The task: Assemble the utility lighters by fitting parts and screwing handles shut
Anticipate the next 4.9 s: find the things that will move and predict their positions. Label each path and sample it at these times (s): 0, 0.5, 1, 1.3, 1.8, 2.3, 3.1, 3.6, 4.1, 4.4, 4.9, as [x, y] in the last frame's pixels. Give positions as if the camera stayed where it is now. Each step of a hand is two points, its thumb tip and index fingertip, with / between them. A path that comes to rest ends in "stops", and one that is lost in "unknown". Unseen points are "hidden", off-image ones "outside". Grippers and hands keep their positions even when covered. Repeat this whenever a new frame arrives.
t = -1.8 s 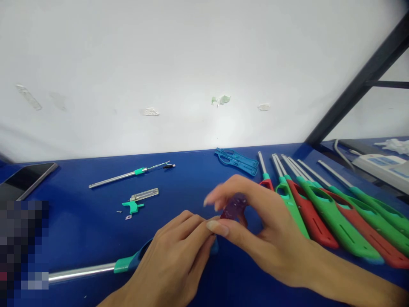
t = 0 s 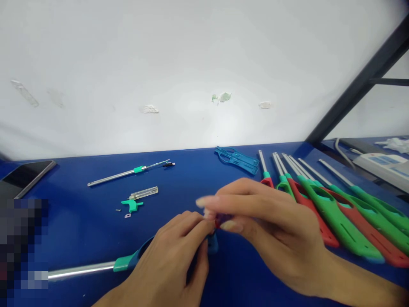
small screwdriver with purple and red handle: [219, 221] [220, 219] [221, 228] [220, 226] [224, 227] [218, 226] [225, 225] [222, 224] [222, 225] [223, 225] [226, 233]
left hand: [203, 238]/[225, 224] [203, 239]/[224, 225] [201, 239]/[224, 230] [202, 237]/[224, 225] [203, 240]/[223, 235] [203, 239]/[223, 234] [202, 241]/[223, 233] [201, 241]/[223, 226] [200, 244]/[224, 229] [201, 248]/[225, 230] [202, 254]/[222, 227]
right hand: [228, 222]/[204, 205] [226, 221]/[200, 198] [224, 233]/[211, 220] [225, 232]/[205, 217] [220, 234]/[205, 214] [228, 225]/[204, 222] [216, 238]/[212, 219] [227, 224]/[195, 199] [228, 223]/[212, 227] [227, 222]/[207, 211] [216, 242]/[226, 233]

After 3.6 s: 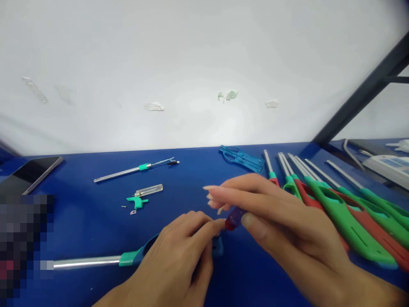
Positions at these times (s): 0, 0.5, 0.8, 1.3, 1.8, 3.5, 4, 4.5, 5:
small screwdriver with purple and red handle: [230, 223] [230, 224] [230, 225] [232, 233] [227, 226] [207, 195] stops
assembled blue utility lighter: [139, 256] [138, 257] [138, 257] [141, 257] [136, 259] [197, 218] [290, 160] [294, 178] [292, 181]
blue lighter handle half shell: [243, 155] [243, 155] [243, 155] [243, 155] [243, 155] [243, 155] [243, 155] [243, 155] [227, 151]
blue lighter handle half shell: [242, 160] [242, 160] [242, 160] [242, 160] [242, 160] [242, 160] [242, 160] [242, 160] [228, 157]
left hand: [207, 239]/[230, 226] [206, 243]/[230, 228] [207, 247]/[232, 229] [208, 252]/[228, 227] [190, 245]/[216, 226] unknown
right hand: [238, 223]/[205, 197] [237, 223]/[222, 226] [237, 221]/[218, 209] [225, 241]/[236, 232] [233, 222]/[211, 207] [200, 249]/[184, 245] [274, 158]/[280, 156] [273, 159]/[274, 152] [240, 166]/[237, 157]

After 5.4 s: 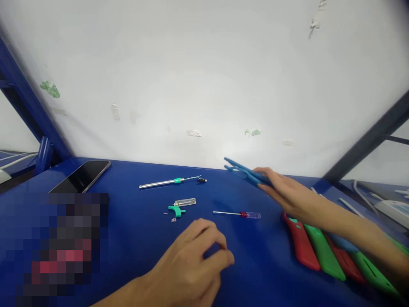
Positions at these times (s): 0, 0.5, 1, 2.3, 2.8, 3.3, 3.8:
blue lighter handle half shell: [249, 171] [211, 237] [217, 224] [215, 230] stops
blue lighter handle half shell: [249, 177] [209, 249] [214, 252] [214, 252] [215, 253] [214, 273] [212, 276]
metal nozzle tube with green collar and wired igniter: [173, 182] [173, 182] [173, 182] [174, 181] [170, 188] [173, 182] [186, 192]
left hand: [209, 256]/[232, 263] [186, 221]/[204, 219] [185, 207]/[196, 204] [167, 195]/[173, 178] [161, 198]/[162, 187] [162, 191]/[164, 186] [183, 199]/[187, 195]
right hand: [257, 190]/[249, 177] [226, 259]/[211, 245] [231, 239]/[220, 223] [233, 246]/[221, 244] [233, 249]/[220, 246] [230, 268]/[220, 251] [236, 242]/[229, 231]

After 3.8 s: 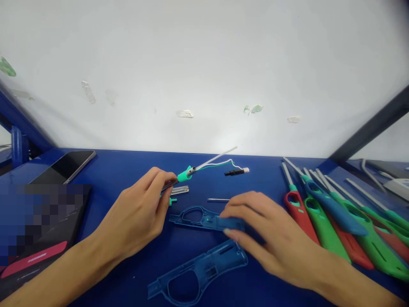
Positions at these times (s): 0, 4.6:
blue lighter handle half shell: [202, 270] [186, 298]
metal nozzle tube with green collar and wired igniter: [175, 180] outside
left hand: [170, 188]/[175, 183] outside/[152, 283]
right hand: [230, 232]/[222, 221] [186, 283]/[177, 294]

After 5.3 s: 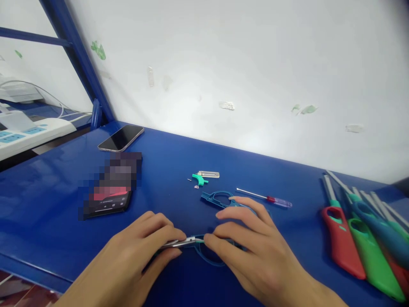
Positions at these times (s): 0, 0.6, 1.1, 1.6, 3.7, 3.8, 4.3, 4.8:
blue lighter handle half shell: [210, 256] [209, 255] [209, 256] [208, 257] hidden [225, 249] stops
metal nozzle tube with green collar and wired igniter: [161, 246] [166, 247] [172, 245] [172, 245] [155, 239] stops
right hand: [219, 236]/[205, 242] [216, 239]/[203, 245] [215, 238]/[203, 244] [215, 239]/[204, 248] [243, 239]/[239, 239] [242, 239]/[238, 237] [240, 233]/[238, 234] [242, 242]/[239, 243]

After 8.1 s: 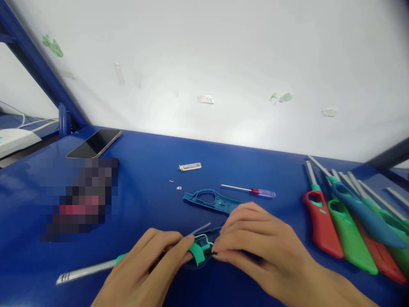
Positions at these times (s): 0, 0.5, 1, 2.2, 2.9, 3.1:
right hand: [218, 256]/[215, 258] [218, 254]/[216, 258] [218, 251]/[212, 255] [230, 243]/[231, 270] [218, 247]/[215, 256] [217, 249]/[212, 255]

